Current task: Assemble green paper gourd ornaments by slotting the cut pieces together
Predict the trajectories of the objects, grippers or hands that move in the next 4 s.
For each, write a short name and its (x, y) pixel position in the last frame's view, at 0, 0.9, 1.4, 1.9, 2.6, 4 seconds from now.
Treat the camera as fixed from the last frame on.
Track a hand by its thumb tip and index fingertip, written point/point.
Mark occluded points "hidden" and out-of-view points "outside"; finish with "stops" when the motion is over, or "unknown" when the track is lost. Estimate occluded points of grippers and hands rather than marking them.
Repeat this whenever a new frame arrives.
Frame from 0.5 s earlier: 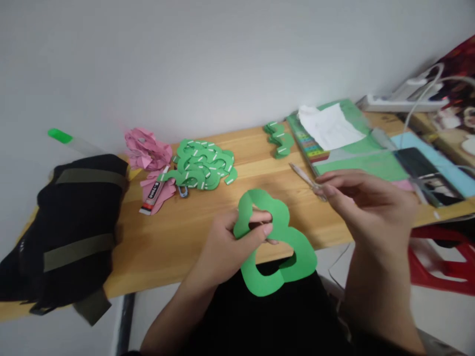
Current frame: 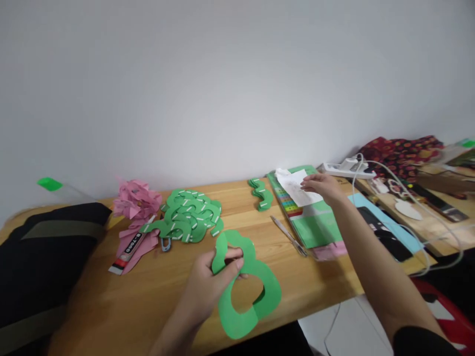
green paper gourd ornament (layered cut pieces): (247, 280) (232, 205) (247, 200) (235, 197) (234, 197) (233, 204)
left hand: (246, 260)/(245, 253) (239, 214)/(234, 211) (241, 213)/(250, 212) (237, 209)/(242, 210) (236, 210)/(245, 209) (248, 210)/(228, 214)
right hand: (299, 176)/(301, 178) (260, 212)/(259, 214) (259, 210)/(250, 201) (254, 219)/(239, 203) (257, 213)/(241, 201) (257, 226)/(246, 213)

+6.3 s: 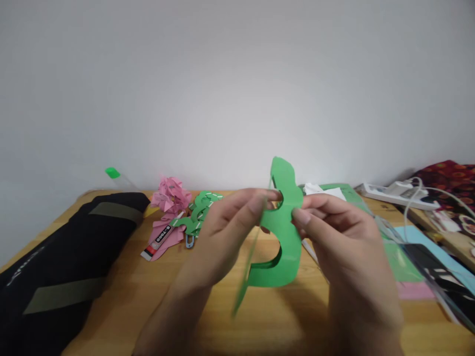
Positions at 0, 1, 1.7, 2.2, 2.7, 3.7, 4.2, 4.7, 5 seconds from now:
green paper gourd ornament (layered cut pieces): (282, 227) (289, 229) (295, 226) (289, 221) (290, 208) (262, 285) (260, 279) stops
left hand: (265, 196)/(284, 205) (281, 203)/(283, 229) (284, 208)/(286, 235) (284, 202)/(283, 223) (317, 240)/(300, 256) (260, 321)/(255, 315) outside/(265, 319) outside/(263, 318) outside/(263, 319)
right hand: (293, 211)/(297, 208) (291, 214)/(289, 202) (290, 205)/(289, 211) (288, 197)/(293, 212) (290, 188)/(306, 211) (277, 266)/(279, 272) outside/(259, 298) (257, 343)/(251, 281) (256, 308)/(253, 258)

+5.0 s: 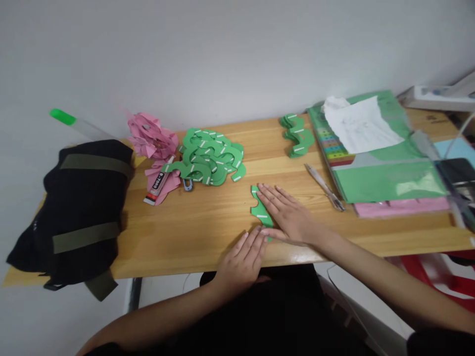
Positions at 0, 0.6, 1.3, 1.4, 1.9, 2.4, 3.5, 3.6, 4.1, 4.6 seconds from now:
green paper gourd ornament (layered cut pieces): (262, 209) (261, 209) (261, 213) (261, 213) (263, 212) (261, 220) (260, 222) (259, 221) (272, 199) (304, 286)
left hand: (274, 275)/(267, 238) (265, 260)/(270, 241) (242, 223)/(245, 212) (245, 217)/(248, 206) (254, 213)/(253, 208) (246, 198)/(249, 210) (245, 195)/(245, 210) (243, 194)/(244, 209) (287, 207)/(265, 216) (309, 269)/(286, 284)
right hand: (259, 232)/(256, 193) (253, 224)/(253, 188) (274, 200)/(272, 202) (273, 204)/(269, 203) (259, 187)/(256, 189) (250, 199)/(251, 197) (252, 208)/(254, 205) (252, 206)/(253, 203) (283, 202)/(267, 202) (306, 261)/(309, 282)

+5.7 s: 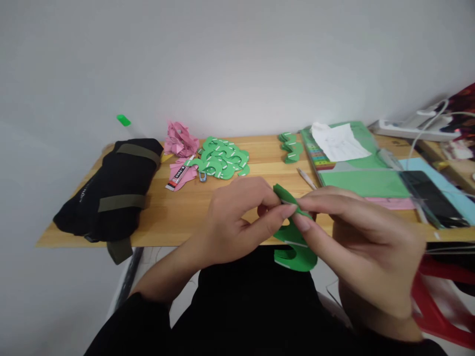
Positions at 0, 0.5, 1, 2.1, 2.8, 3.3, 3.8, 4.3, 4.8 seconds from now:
left hand: (294, 210)/(276, 223) (295, 211)/(278, 226) (295, 208)/(277, 226) (300, 213)/(286, 199) (293, 210)/(287, 198) (294, 210)/(288, 196) (293, 206)/(288, 195) (297, 206)/(289, 196) (291, 206)/(288, 179)
right hand: (295, 222)/(296, 208) (296, 221)/(298, 209) (296, 220)/(297, 208) (297, 218)/(298, 205) (296, 217)/(293, 205) (295, 216)/(294, 204) (293, 217)/(292, 202) (295, 213)/(295, 198) (294, 213)/(295, 199)

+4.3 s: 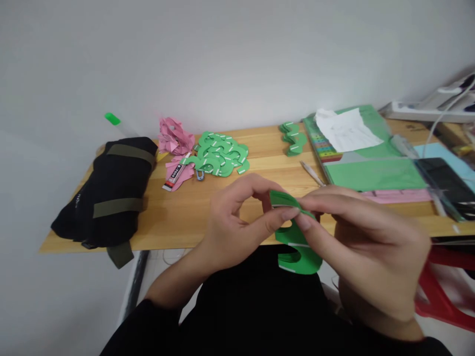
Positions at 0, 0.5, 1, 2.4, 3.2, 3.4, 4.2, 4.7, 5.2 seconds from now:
green paper gourd ornament (layered cut pieces): (294, 234) (295, 234) (299, 232) (275, 216) (265, 205) (264, 206) stops
left hand: (301, 214)/(292, 203) (294, 214)/(290, 182) (288, 210)/(299, 193) (265, 194)/(259, 194) (260, 187)/(261, 185) (263, 191)/(264, 188) (262, 189)/(263, 192) stops
right hand: (299, 219)/(299, 207) (298, 220)/(299, 207) (295, 216)/(299, 205) (270, 202)/(263, 195) (265, 189)/(265, 191) stops

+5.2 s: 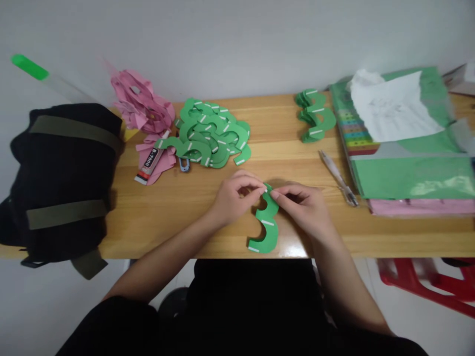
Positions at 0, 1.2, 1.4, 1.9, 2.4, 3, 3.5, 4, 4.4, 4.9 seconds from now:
green paper gourd ornament (layered cut pieces): (267, 220) (269, 226) (270, 226) (270, 225) (264, 226) stops
left hand: (263, 189)/(265, 192) (263, 192)/(265, 198) (263, 192)/(266, 198) (262, 193)/(266, 197) (263, 193)/(266, 198) (256, 187)/(257, 193) (378, 101)/(374, 112) (443, 80)/(435, 76) (251, 185)/(253, 180) (251, 225)/(256, 216)
right hand: (270, 194)/(270, 199) (266, 203)/(269, 204) (270, 199)/(270, 202) (270, 199)/(270, 202) (269, 200)/(269, 202) (268, 204)/(269, 205) (268, 205)/(267, 207) (266, 205)/(266, 207) (267, 206)/(266, 207) (262, 204)/(267, 204)

